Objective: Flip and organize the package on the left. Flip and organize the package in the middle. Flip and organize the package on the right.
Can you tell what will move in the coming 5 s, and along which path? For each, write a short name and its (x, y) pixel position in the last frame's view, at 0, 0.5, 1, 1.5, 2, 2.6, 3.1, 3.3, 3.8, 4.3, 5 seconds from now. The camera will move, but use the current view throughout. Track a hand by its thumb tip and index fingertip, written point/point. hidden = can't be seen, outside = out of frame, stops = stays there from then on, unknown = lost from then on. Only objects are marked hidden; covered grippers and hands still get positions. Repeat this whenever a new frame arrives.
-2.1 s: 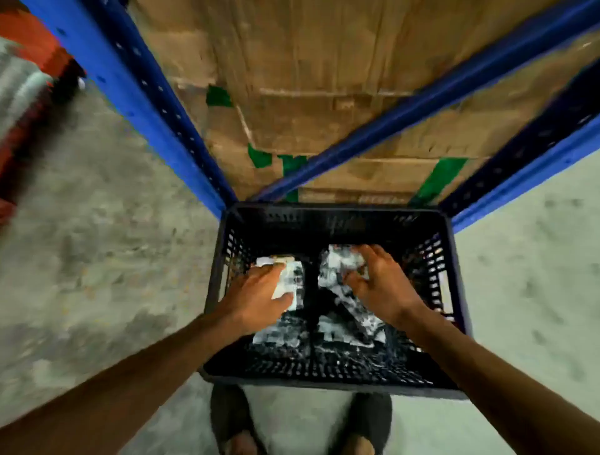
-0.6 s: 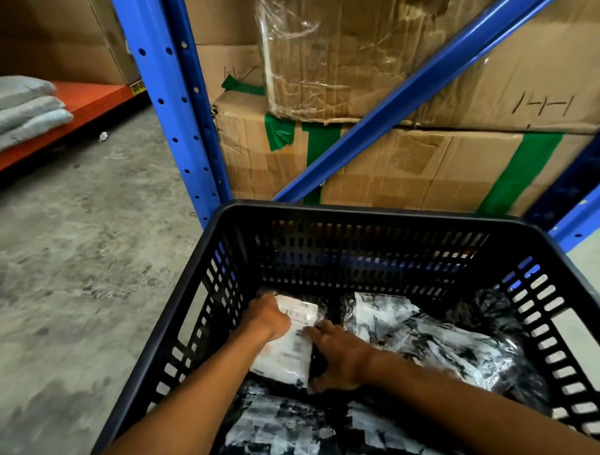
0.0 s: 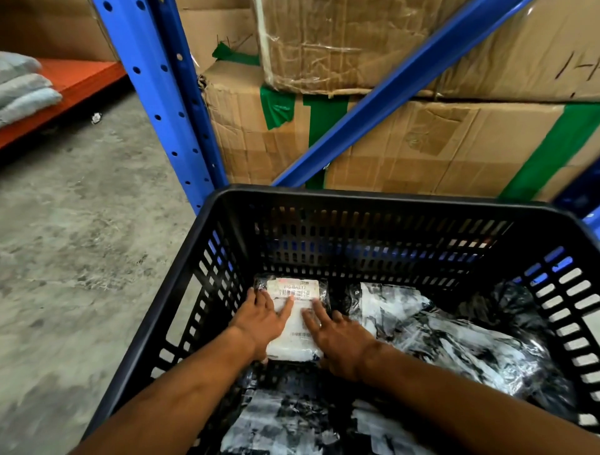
black plastic-wrapped package with white label: (292, 319) (280, 341) (280, 341) hidden hidden hidden hidden hidden hidden hidden hidden
black plastic-wrapped package with white label: (279, 422) (279, 422) (289, 378) (308, 325) (292, 307) (289, 308) (274, 350) stops
black plastic-wrapped package with scuffed label: (473, 355) (473, 355) (473, 355) (473, 355) (473, 355) (473, 355) (463, 391) (473, 365) (423, 311) (340, 289) (328, 359)
left hand: (262, 353)/(290, 289) (252, 411)/(288, 355) (266, 375)/(292, 321) (290, 300)/(307, 257) (288, 277)/(282, 282) (288, 298)/(259, 257) (449, 402)/(447, 337) (459, 422)/(443, 312) (377, 238)/(379, 224) (321, 231)/(313, 215) (346, 331)/(378, 255)
right hand: (319, 355)/(302, 303) (311, 410)/(312, 380) (319, 391)/(314, 326) (334, 321)/(326, 284) (314, 278)/(312, 291) (301, 300)/(323, 299) (512, 404)/(445, 326) (481, 376)/(452, 325) (485, 226)/(446, 223) (384, 273)/(384, 233) (366, 307)/(349, 276)

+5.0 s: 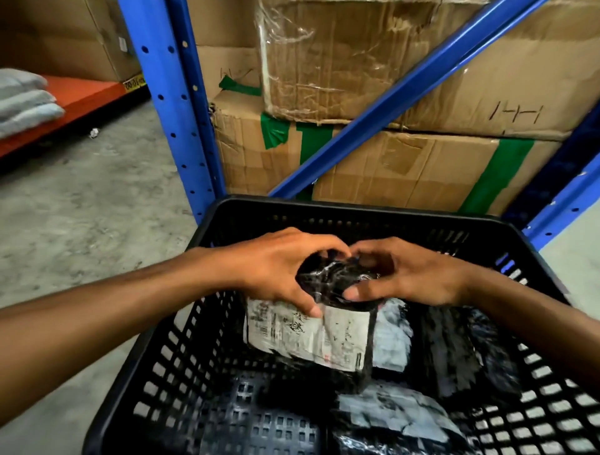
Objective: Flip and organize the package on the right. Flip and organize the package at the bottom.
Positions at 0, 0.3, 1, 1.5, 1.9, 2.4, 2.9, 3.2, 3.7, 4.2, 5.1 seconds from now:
black plastic-wrapped package with scuffed label: (314, 319) (339, 302) (282, 290) stops
black plastic-wrapped package with white label: (390, 336) (390, 336) (390, 336) (383, 320) (383, 308) (400, 289) (402, 300) (382, 319) (375, 320) (375, 320) hidden
black plastic-wrapped package with white label: (398, 422) (398, 422) (398, 422) (398, 422) (398, 422) (398, 422) (398, 422) (398, 422) (398, 422) (401, 381) (378, 314)
left hand: (329, 312)/(356, 252) (295, 274)/(266, 273) (270, 296)/(246, 265) (365, 303)/(364, 281) (397, 279)/(374, 288) (361, 274)/(372, 288) (384, 294)/(354, 290) (365, 311)/(349, 302) (370, 339)/(357, 312) (363, 401)/(377, 338) (370, 291)/(338, 253)
right hand: (345, 292)/(332, 269) (387, 282)/(380, 283) (302, 309)/(319, 327) (400, 320)/(405, 324) (400, 279)/(389, 307) (412, 274)/(408, 285) (409, 280)/(423, 274) (387, 304)/(399, 294) (378, 330)/(379, 321) (394, 365)/(387, 339) (388, 302)/(389, 301)

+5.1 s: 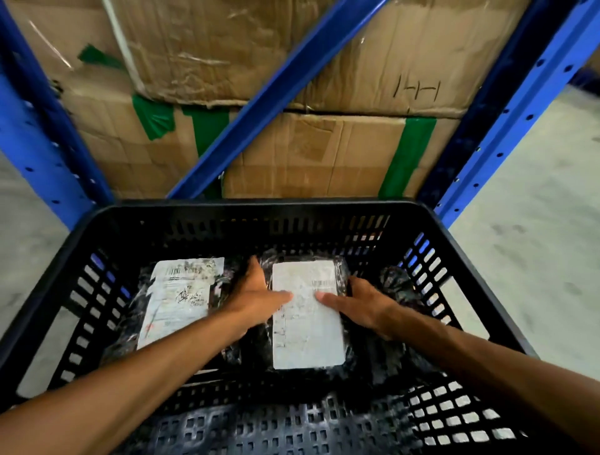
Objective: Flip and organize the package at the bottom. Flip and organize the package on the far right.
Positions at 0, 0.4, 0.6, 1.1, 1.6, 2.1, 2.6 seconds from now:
black plastic-wrapped package with wide label: (401, 324) (394, 331) (404, 342) (410, 321) (354, 315) outside (313, 327)
left hand: (297, 290)/(263, 252) (305, 301)/(297, 259) (366, 327)/(359, 302) (428, 341)/(363, 271) (286, 301)/(287, 287) (290, 321)/(317, 295) (286, 275)/(247, 245)
right hand: (317, 298)/(320, 296) (349, 279)/(361, 265) (378, 298)/(388, 280) (375, 272)/(369, 251) (350, 244)/(356, 244) (327, 316)/(323, 283) (338, 292)/(337, 309)

